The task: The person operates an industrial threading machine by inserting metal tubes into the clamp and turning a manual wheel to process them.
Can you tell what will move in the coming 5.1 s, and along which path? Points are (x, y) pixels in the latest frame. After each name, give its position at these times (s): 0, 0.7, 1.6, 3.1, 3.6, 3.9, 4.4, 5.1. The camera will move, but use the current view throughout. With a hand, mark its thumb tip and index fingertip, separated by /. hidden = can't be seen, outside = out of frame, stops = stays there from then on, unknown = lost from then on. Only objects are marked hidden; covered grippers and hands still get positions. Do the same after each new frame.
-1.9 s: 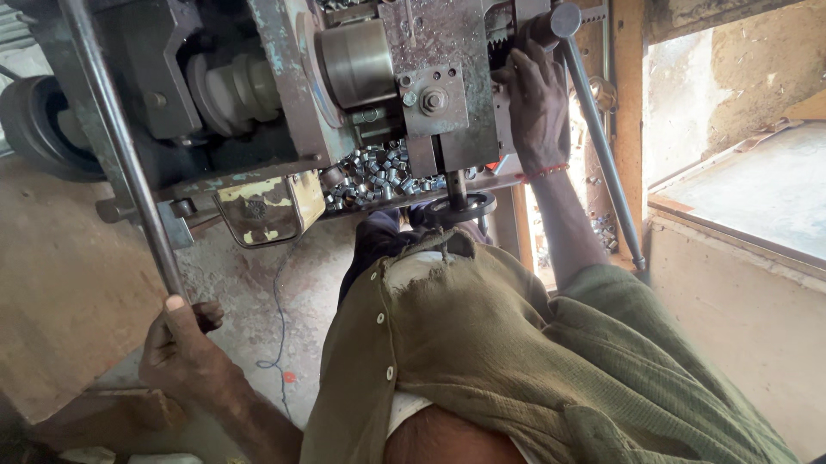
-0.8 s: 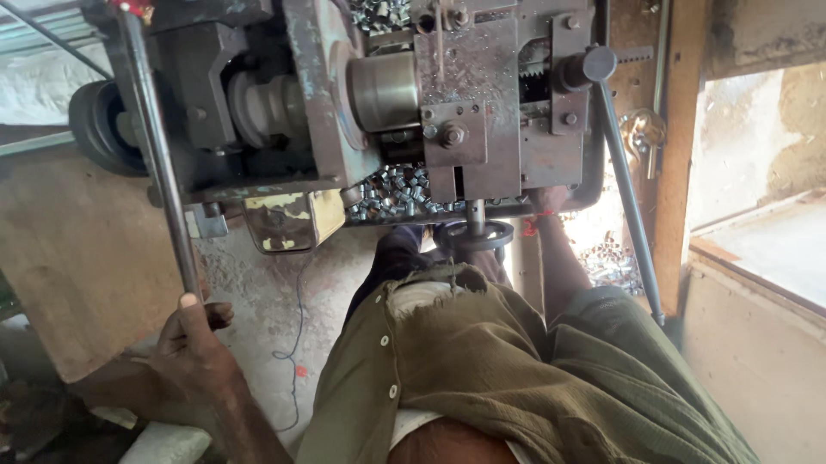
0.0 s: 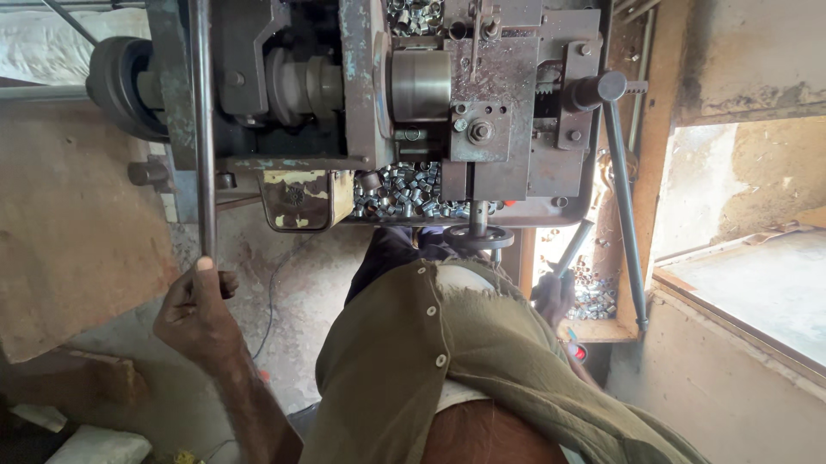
long steel lever: (204, 135) (198, 140) (201, 143) (214, 156) (181, 154) (174, 149) (152, 160) (143, 166)
short metal tube wrench: (567, 259) (499, 96) (500, 94) (545, 221) hidden hidden hidden hidden
left hand: (202, 262)/(216, 267) (198, 270)/(210, 273) (201, 272)/(210, 277) (161, 290)/(191, 295) (68, 316)/(112, 291) (26, 335)/(81, 295) (56, 319)/(28, 310) outside/(11, 288)
right hand: (545, 264)/(542, 260) (523, 106)/(515, 108) (522, 97)/(515, 103) (538, 213)/(540, 220) (473, 259)/(470, 256) (447, 251)/(449, 247) (435, 255)/(440, 255) (484, 286)/(482, 286)

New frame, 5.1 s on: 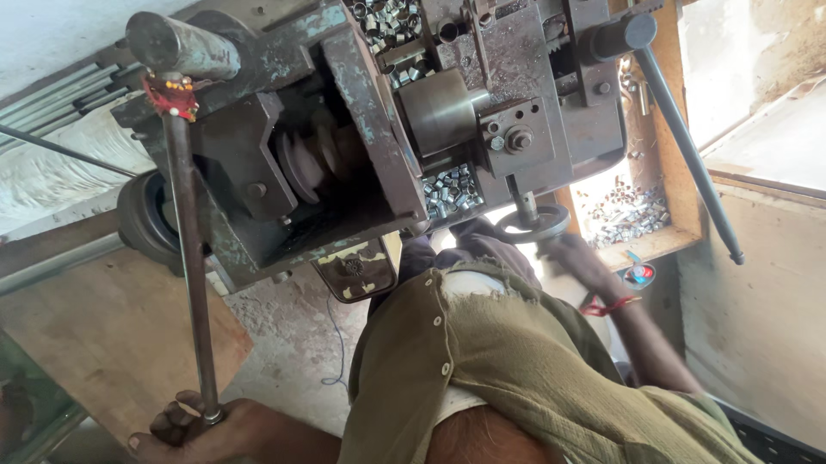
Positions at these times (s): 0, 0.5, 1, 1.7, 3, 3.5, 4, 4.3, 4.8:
left hand: (144, 444)/(142, 419) (137, 447)/(148, 418) (132, 442)/(151, 416) (143, 440)/(154, 419) (181, 423)/(142, 437) (185, 415)/(152, 433) (140, 458)/(145, 425) (140, 443)/(150, 430) (144, 442)/(152, 430)
right hand: (548, 248)/(544, 246) (553, 248)/(545, 239) (516, 251)/(515, 256) (588, 218)/(551, 245) (503, 240)/(506, 245) (506, 234)/(508, 231) (514, 248)/(519, 232) (506, 248)/(506, 231) (590, 217)/(560, 251)

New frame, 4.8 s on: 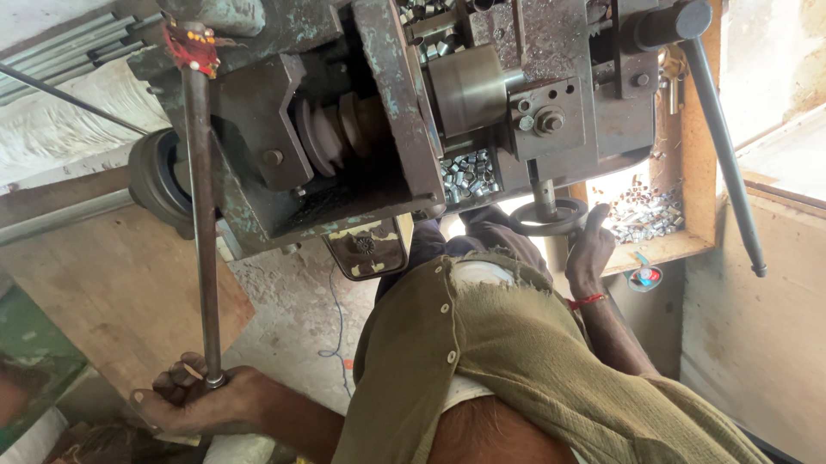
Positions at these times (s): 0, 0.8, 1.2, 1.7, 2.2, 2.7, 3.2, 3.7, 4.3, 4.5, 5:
left hand: (142, 397)/(151, 386) (147, 401)/(157, 381) (131, 400)/(150, 389) (176, 395)/(148, 388) (141, 403)/(156, 388) (134, 399)/(151, 387) (141, 399)/(161, 384) (135, 391)/(149, 379) (129, 408)/(153, 390) (137, 400)/(151, 388) (134, 398)/(149, 386)
right hand: (610, 209)/(573, 242) (591, 206)/(567, 234) (572, 220)/(564, 226) (537, 219)/(538, 212) (521, 234)/(515, 220) (610, 204)/(578, 242) (612, 196)/(583, 235) (564, 219)/(556, 215) (514, 238)/(508, 228) (564, 237)/(556, 233) (591, 211)/(565, 222)

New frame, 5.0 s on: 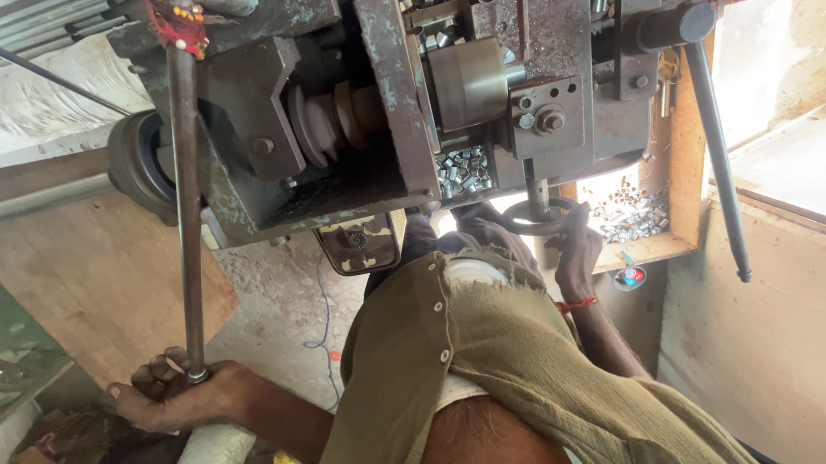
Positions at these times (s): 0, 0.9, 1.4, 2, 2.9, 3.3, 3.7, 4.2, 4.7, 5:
long steel lever: (188, 213) (189, 212) (188, 215) (194, 212) (195, 211) (195, 213) (193, 212) (206, 210) (199, 212) (197, 214)
left hand: (113, 390)/(129, 378) (122, 388)/(140, 378) (118, 390)/(129, 376) (112, 394)/(135, 379) (123, 388)/(141, 376) (125, 394)/(136, 372) (117, 394)/(129, 382) (143, 394)/(151, 370) (120, 396)/(127, 379) (118, 394)/(137, 381)
right hand: (584, 212)/(556, 222) (571, 213)/(553, 238) (541, 240)/(528, 245) (548, 226)/(535, 216) (609, 205)/(575, 243) (603, 202)/(578, 240) (536, 213)/(531, 214) (550, 219)/(546, 218) (529, 220)/(527, 215) (575, 218)/(556, 231)

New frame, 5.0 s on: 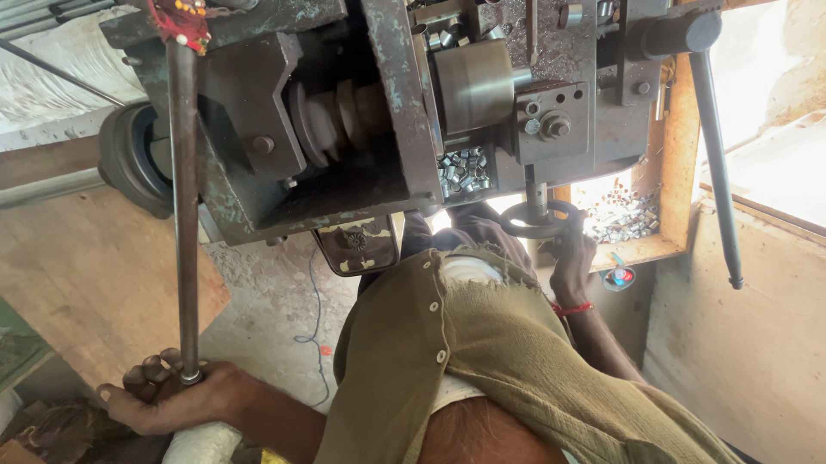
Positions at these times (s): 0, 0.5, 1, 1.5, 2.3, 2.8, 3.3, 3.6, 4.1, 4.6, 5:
left hand: (102, 393)/(122, 379) (102, 393)/(117, 377) (102, 388)/(120, 375) (118, 397)/(117, 373) (100, 392)/(127, 377) (103, 392)/(109, 371) (104, 389)/(136, 371) (101, 390)/(129, 375) (123, 396)/(121, 375) (90, 396)/(120, 379) (95, 390)/(130, 373)
right hand: (568, 219)/(549, 232) (601, 206)/(569, 243) (498, 226)/(500, 219) (514, 220)/(500, 211) (520, 240)/(525, 245) (601, 209)/(572, 246) (590, 212)/(560, 246) (522, 217)/(518, 217) (531, 219)/(528, 217) (529, 221)/(529, 209) (584, 213)/(548, 221)

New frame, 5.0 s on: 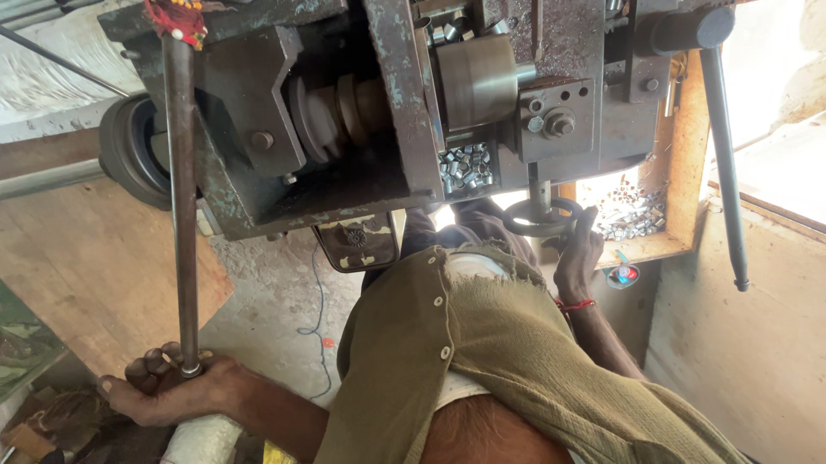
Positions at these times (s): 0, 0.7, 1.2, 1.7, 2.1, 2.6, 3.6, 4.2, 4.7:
left hand: (99, 384)/(134, 368) (106, 386)/(122, 372) (109, 385)/(135, 371) (122, 382)/(140, 365) (105, 388)/(130, 375) (103, 386)/(131, 371) (118, 387)/(130, 373) (129, 393)/(134, 368) (97, 388)/(115, 368)
right hand: (592, 212)/(555, 219) (613, 200)/(579, 238) (545, 207)/(540, 215) (544, 215)/(537, 219) (557, 218)/(543, 218) (601, 212)/(561, 229) (503, 232)/(506, 227) (540, 219)/(535, 215) (546, 220)/(540, 211)

